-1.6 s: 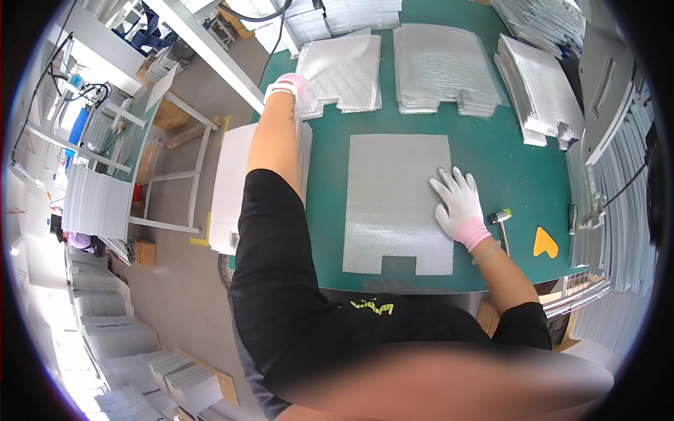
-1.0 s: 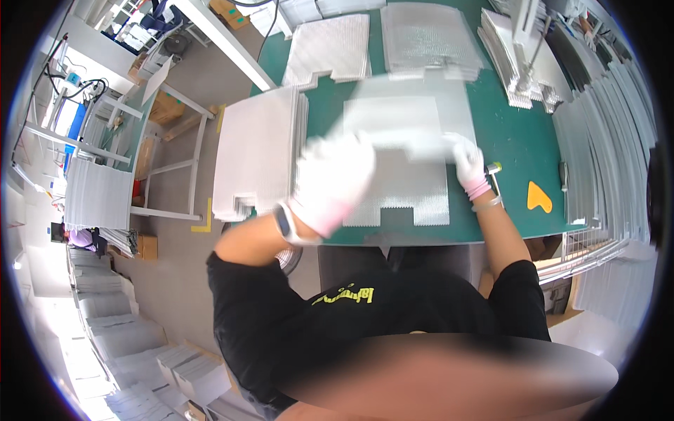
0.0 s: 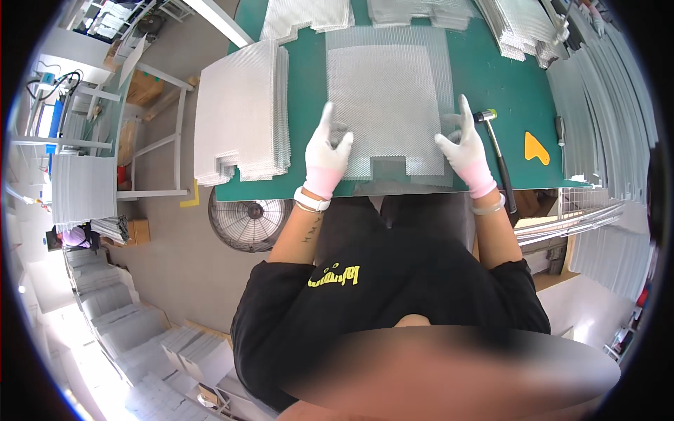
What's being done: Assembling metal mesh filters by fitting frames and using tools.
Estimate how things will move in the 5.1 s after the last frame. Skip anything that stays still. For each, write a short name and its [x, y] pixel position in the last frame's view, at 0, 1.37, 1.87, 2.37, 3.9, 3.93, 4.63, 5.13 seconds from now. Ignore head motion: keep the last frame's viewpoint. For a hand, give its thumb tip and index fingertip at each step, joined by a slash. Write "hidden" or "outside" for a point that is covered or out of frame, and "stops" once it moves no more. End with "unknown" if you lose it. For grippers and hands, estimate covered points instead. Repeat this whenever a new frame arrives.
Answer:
notched metal mesh sheet: [518, 21] [518, 21] [515, 22] outside [384, 105] [384, 104] [388, 111] [388, 111]
left hand: [347, 134]/[329, 107] [357, 139]/[340, 114] [360, 150]/[348, 119] [360, 134]/[347, 110] [358, 156]/[339, 131] [358, 156]/[339, 130] [366, 151]/[354, 132] [363, 172]/[353, 136]
right hand: [437, 140]/[463, 100] [427, 133]/[435, 107] [466, 9]/outside outside [433, 148]/[435, 130] [433, 148]/[435, 130] [346, 34]/[354, 29] [329, 27]/[337, 21]

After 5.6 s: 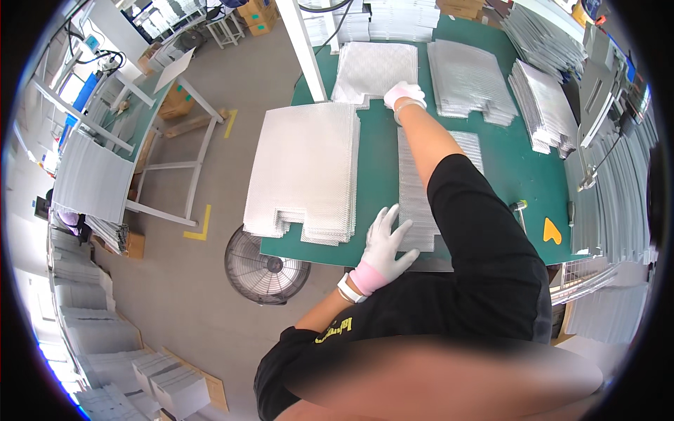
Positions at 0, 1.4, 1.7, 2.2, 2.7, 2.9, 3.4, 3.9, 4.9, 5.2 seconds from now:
notched metal mesh sheet: [376, 69] [455, 175] [451, 183] [445, 186] [444, 187] [445, 185] [449, 187] [449, 187] hidden hidden
notched metal mesh sheet: [548, 105] [548, 105] [548, 105] [548, 105] [548, 105] [548, 105] [541, 111] [550, 116] [451, 184] [442, 187]
left hand: [412, 253]/[410, 221] [413, 216]/[386, 182] [413, 229]/[400, 198] [407, 234]/[396, 205] [406, 234]/[395, 206] [405, 234]/[393, 205] [404, 229]/[395, 198] [422, 227]/[416, 197] [419, 225]/[401, 192] [414, 226]/[396, 194]
right hand: [394, 97]/[400, 94] [491, 222]/[513, 190] [484, 230]/[490, 209] [476, 232]/[481, 216] [476, 231]/[479, 214] [477, 230]/[479, 214] [537, 125]/[552, 122] [570, 121]/[578, 116] [479, 217]/[500, 183] [473, 218]/[487, 191]

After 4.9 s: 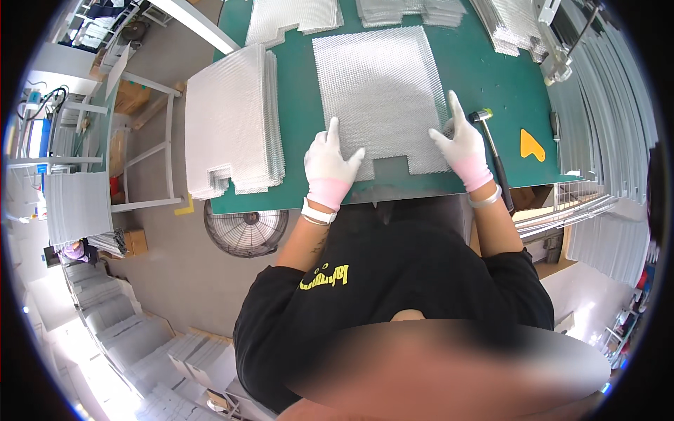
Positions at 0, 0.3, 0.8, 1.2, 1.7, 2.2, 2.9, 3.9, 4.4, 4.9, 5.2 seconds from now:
bunch of gray-green plastic handles: hidden hidden hidden [527, 237] [527, 237] [521, 235] [522, 234] [519, 238] [540, 260] [534, 102] [520, 78]
left hand: [361, 151]/[332, 119] [359, 152]/[331, 122] [354, 149]/[330, 116] [327, 137]/[316, 107] [312, 165]/[297, 141] [292, 186]/[287, 163] [274, 194]/[266, 173] [242, 194]/[223, 175] [316, 168]/[296, 148] [302, 206]/[266, 197] [281, 219]/[239, 214]
right hand: [434, 133]/[454, 92] [428, 135]/[441, 103] [426, 130]/[434, 108] [473, 230]/[475, 219] [508, 244]/[530, 234] [502, 239]/[524, 229] [503, 241]/[525, 226] [505, 244]/[518, 230] [526, 264]/[540, 256] [521, 99]/[537, 77] [524, 60]/[533, 62]

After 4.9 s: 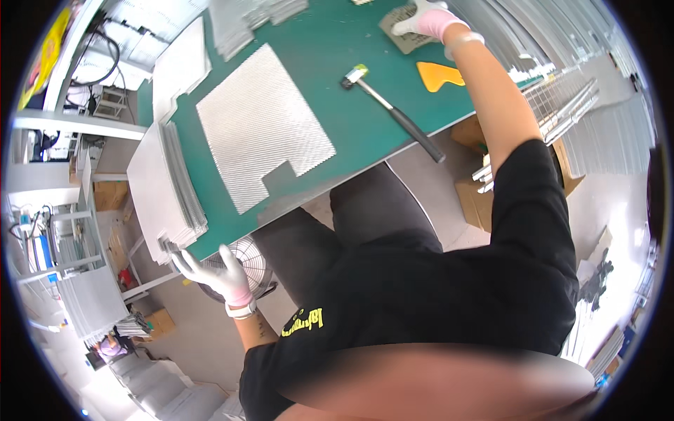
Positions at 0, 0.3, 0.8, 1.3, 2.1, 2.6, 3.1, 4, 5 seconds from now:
notched metal mesh sheet: [261, 126] [261, 126] [257, 126] [259, 154] [251, 170] [251, 170] [251, 170] [288, 175] [278, 131]
bunch of gray-green plastic handles: [409, 26] [383, 15] [380, 26] stops
gray-green plastic handle: hidden hidden [434, 18] [408, 46] [312, 219] [313, 222] [307, 216] [356, 205] [304, 176]
left hand: [220, 245]/[180, 248] [216, 262]/[180, 268] [254, 210]/[241, 191] [275, 228]/[270, 218] [295, 219]/[306, 217] [311, 216]/[325, 220] [321, 252]/[328, 237] [346, 200]/[333, 164] [303, 189]/[304, 159]
right hand: [400, 34]/[414, 2] outside [440, 21]/[433, 12] [426, 47]/[416, 37] [333, 210]/[333, 204] [339, 191]/[338, 198] [330, 206]/[324, 213] [364, 188]/[361, 184] [481, 172]/[477, 167]

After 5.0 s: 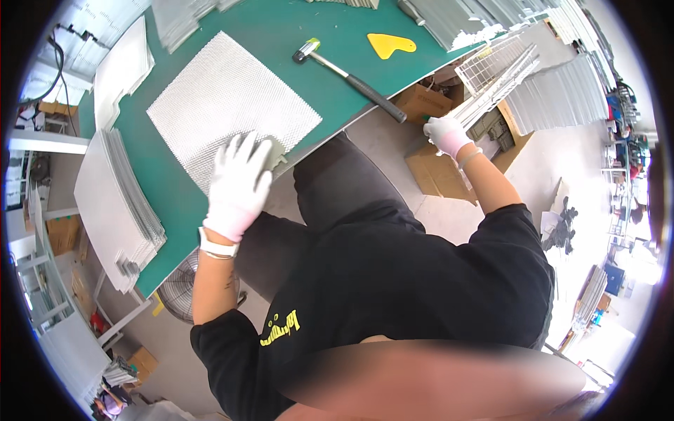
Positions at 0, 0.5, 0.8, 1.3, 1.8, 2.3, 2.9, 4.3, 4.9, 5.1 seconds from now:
notched metal mesh sheet: [232, 114] [231, 115] [231, 115] [231, 115] [231, 115] [231, 115] [231, 115] [203, 100] [193, 109] [199, 93]
gray-green plastic handle: [273, 154] [273, 154] [273, 154] [273, 154] [273, 154] [273, 154] [273, 154] [233, 139] [230, 152] [238, 146]
long aluminum frame strip: [479, 100] [478, 108] [397, 150] [296, 250] [271, 271] [284, 281] [377, 239] [391, 219] [383, 232] [387, 234]
left hand: [265, 173]/[263, 140] [339, 223]/[344, 208] [345, 168]/[343, 169] [145, 327]/[162, 304] [138, 322]/[157, 307] [180, 263]/[193, 264] [264, 245]/[240, 231] [283, 95]/[289, 89] [181, 198]/[183, 170] [195, 196]/[173, 178]
right hand: [436, 138]/[431, 134] [403, 165]/[404, 161] [329, 262]/[330, 254] [478, 110]/[467, 105] [412, 139]/[403, 139] [433, 123]/[424, 130] [306, 27]/[297, 40] [298, 105]/[287, 86] [276, 104]/[273, 100] [295, 97]/[290, 90]

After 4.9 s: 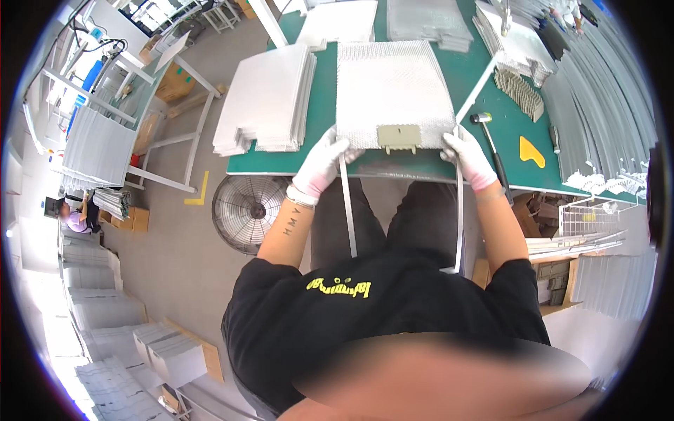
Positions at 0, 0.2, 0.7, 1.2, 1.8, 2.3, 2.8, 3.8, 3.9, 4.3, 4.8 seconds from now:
notched metal mesh sheet: [392, 93] [406, 87] [400, 57] [346, 15] outside outside [405, 42] [405, 75] [406, 77] [403, 60] [411, 156]
gray-green plastic handle: [399, 137] [411, 136] [412, 155] [377, 150] [407, 41] [405, 38] [401, 112] [397, 91] [397, 88] [393, 69] [402, 114]
long aluminum frame strip: [448, 270] [452, 271] [446, 263] [382, 241] [393, 139] [394, 134] [400, 144] [400, 130] [401, 131] [398, 106] [399, 122]
left hand: [343, 134]/[353, 121] [355, 141]/[344, 120] [334, 161]/[335, 145] [287, 170]/[278, 161] [331, 49]/[321, 28] [338, 55]/[335, 37] [359, 117]/[357, 104] [347, 94]/[343, 80] [347, 94]/[343, 80] [324, 67]/[328, 58] [369, 183]/[388, 159]
right hand: [444, 135]/[442, 131] [461, 139]/[460, 133] [476, 149]/[472, 128] [461, 131]/[458, 100] [477, 59]/[485, 66] [478, 61]/[482, 48] [449, 124]/[452, 110] [474, 98]/[476, 83] [475, 100]/[476, 85] [510, 61]/[499, 53] [535, 249]/[520, 212]

